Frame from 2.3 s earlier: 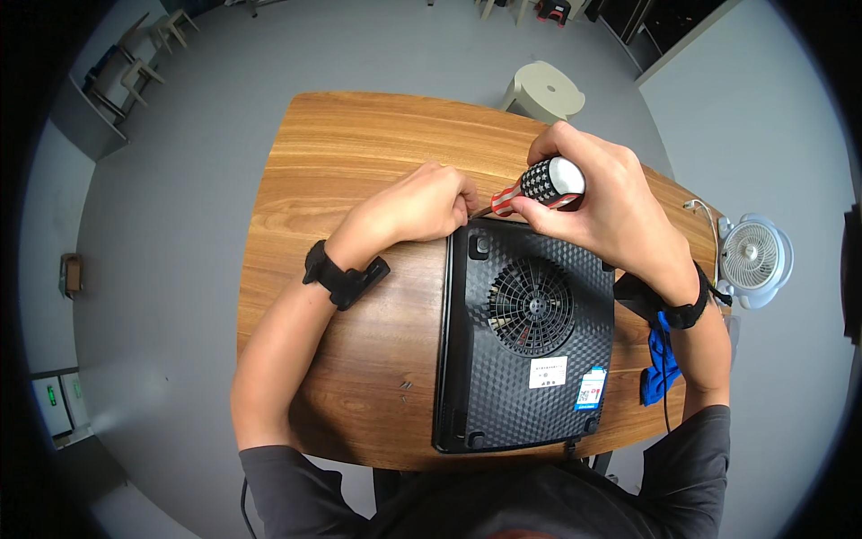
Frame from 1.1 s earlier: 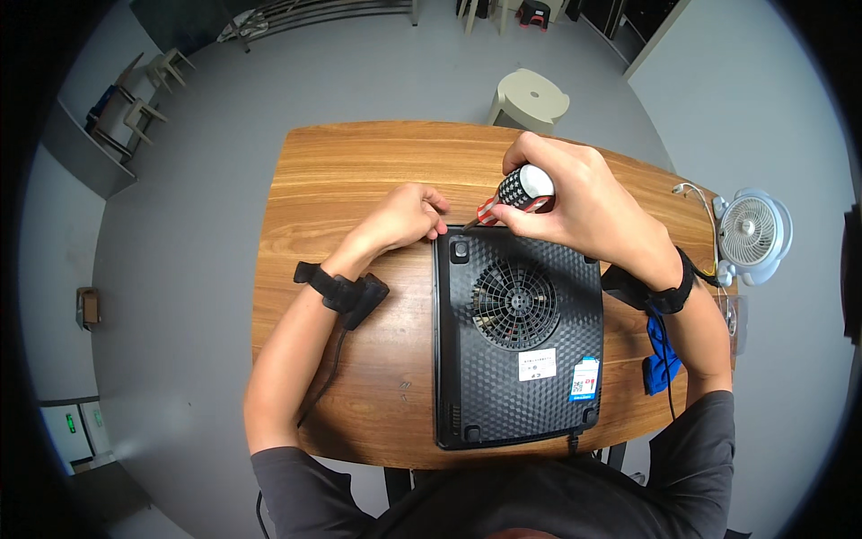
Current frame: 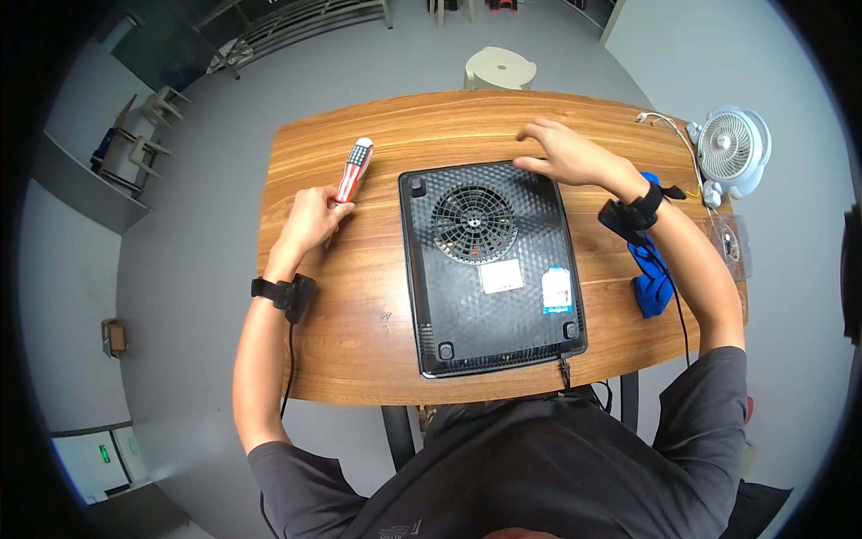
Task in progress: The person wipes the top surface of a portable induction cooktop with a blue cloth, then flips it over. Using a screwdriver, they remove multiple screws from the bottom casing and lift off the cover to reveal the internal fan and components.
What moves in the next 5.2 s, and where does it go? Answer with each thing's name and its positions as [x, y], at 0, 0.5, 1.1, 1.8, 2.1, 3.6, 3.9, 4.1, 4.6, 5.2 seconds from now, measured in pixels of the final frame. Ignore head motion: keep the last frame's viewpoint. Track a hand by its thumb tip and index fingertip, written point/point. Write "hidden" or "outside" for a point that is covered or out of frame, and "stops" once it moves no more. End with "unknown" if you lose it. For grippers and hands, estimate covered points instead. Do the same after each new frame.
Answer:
screwdriver with stars-and-stripes handle: [352, 181] [356, 212] [360, 214] hidden hidden [362, 222] stops
left hand: [353, 206]/[344, 204] [357, 233]/[347, 233] [361, 235]/[345, 226] [415, 192]/[408, 170] [422, 192]/[411, 175] [392, 149]/[389, 161] [384, 155]/[389, 162] [389, 159]/[393, 161] [398, 165]/[405, 165] [399, 164]/[407, 165]
right hand: [516, 162]/[519, 135] [532, 177]/[532, 152] [530, 175]/[527, 153] [533, 179]/[529, 154] [532, 179]/[528, 154] [535, 177]/[527, 148] [536, 175]/[528, 145] [538, 175]/[528, 146] [542, 179]/[531, 150] [469, 143]/[461, 130]

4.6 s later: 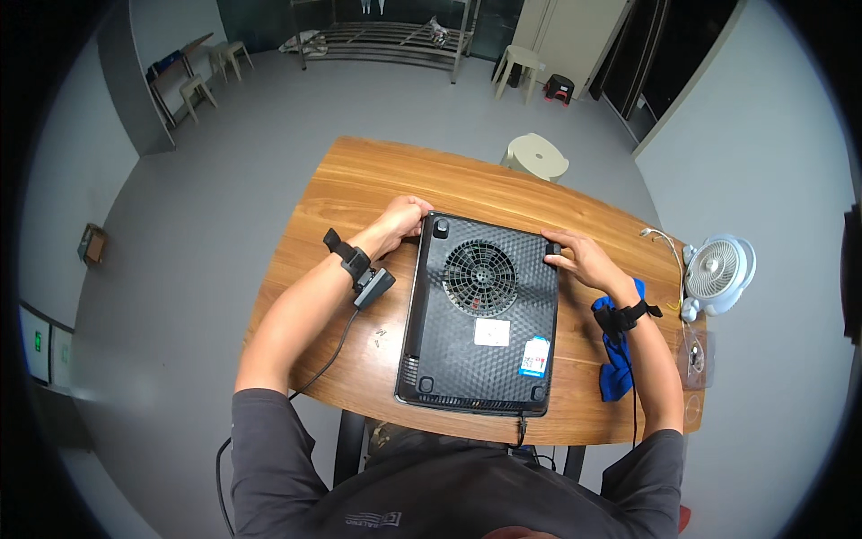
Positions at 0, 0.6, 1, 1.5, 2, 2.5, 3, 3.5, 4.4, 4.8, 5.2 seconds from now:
left hand: [428, 211]/[435, 213] [431, 210]/[437, 214] [432, 212]/[436, 215] [433, 211]/[439, 213] [434, 211]/[443, 214] [431, 214]/[440, 216] [428, 199]/[435, 217] [436, 198]/[439, 216] [440, 213]/[442, 206] [433, 200]/[438, 194] [451, 199]/[425, 164]
right hand: [547, 261]/[545, 235] [499, 212]/[495, 199] [440, 216]/[438, 210] [431, 215]/[435, 213] [431, 215]/[440, 217] [433, 210]/[439, 211] [424, 286]/[417, 281] [392, 320]/[392, 315] [547, 274]/[558, 271] [546, 281]/[549, 281] [539, 300]/[539, 281]

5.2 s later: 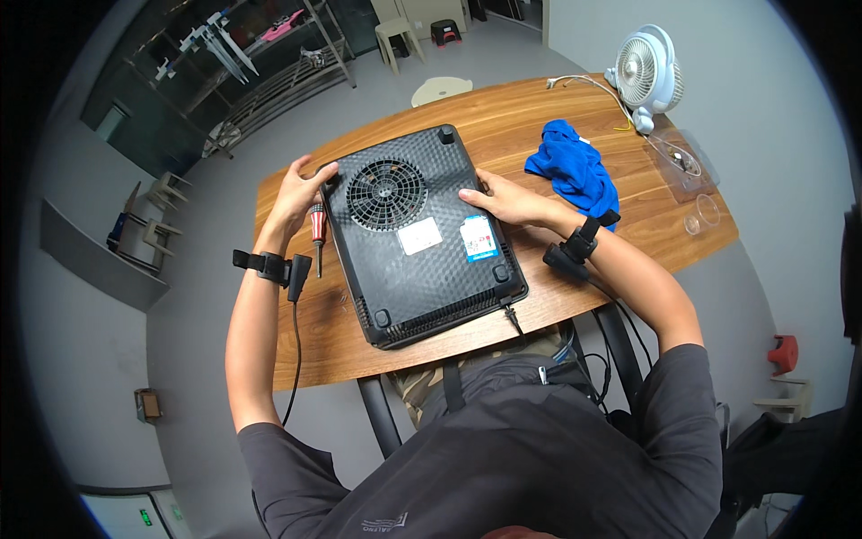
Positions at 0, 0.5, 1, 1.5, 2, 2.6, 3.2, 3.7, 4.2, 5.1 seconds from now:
black induction cooktop body: [422, 230] [407, 231] [407, 252] [441, 252] [487, 228] [514, 208] [519, 188] [545, 164] [561, 160] [430, 235]
left hand: [332, 171]/[309, 163] [301, 166]/[305, 169] [309, 141]/[303, 156] [348, 93]/[340, 111] [375, 60]/[382, 69] [425, 44]/[416, 47] [404, 127]/[399, 119] [488, 203]/[488, 213] [492, 204]/[483, 206] [359, 261]/[352, 263]
right hand: [456, 196]/[458, 184] [456, 188]/[450, 170] [364, 181]/[382, 102] [345, 215]/[359, 80] [417, 142]/[411, 79] [467, 128]/[504, 112] [538, 115]/[560, 120] [579, 112]/[612, 124] [614, 93]/[647, 111] [488, 194]/[498, 208]

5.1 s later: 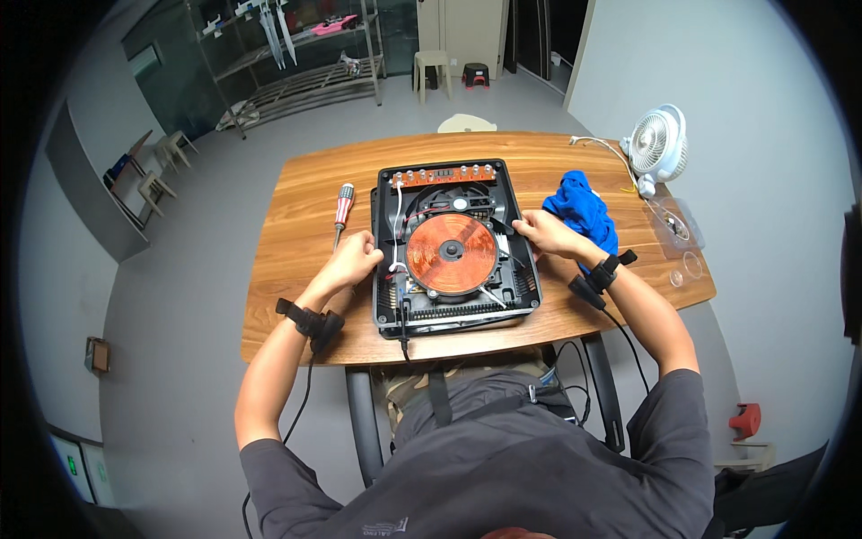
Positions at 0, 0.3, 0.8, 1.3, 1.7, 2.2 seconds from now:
screwdriver with stars-and-stripes handle: [342, 212] [342, 212] [342, 212] [352, 212] [348, 211] [357, 185]
left hand: [379, 253]/[369, 254] [377, 254]/[371, 254] [379, 260]/[370, 258] [346, 224]/[337, 233] [344, 228]/[327, 232] [350, 201]/[341, 204]
right hand: [512, 220]/[517, 235] [509, 223]/[511, 235] [503, 221]/[502, 235] stops

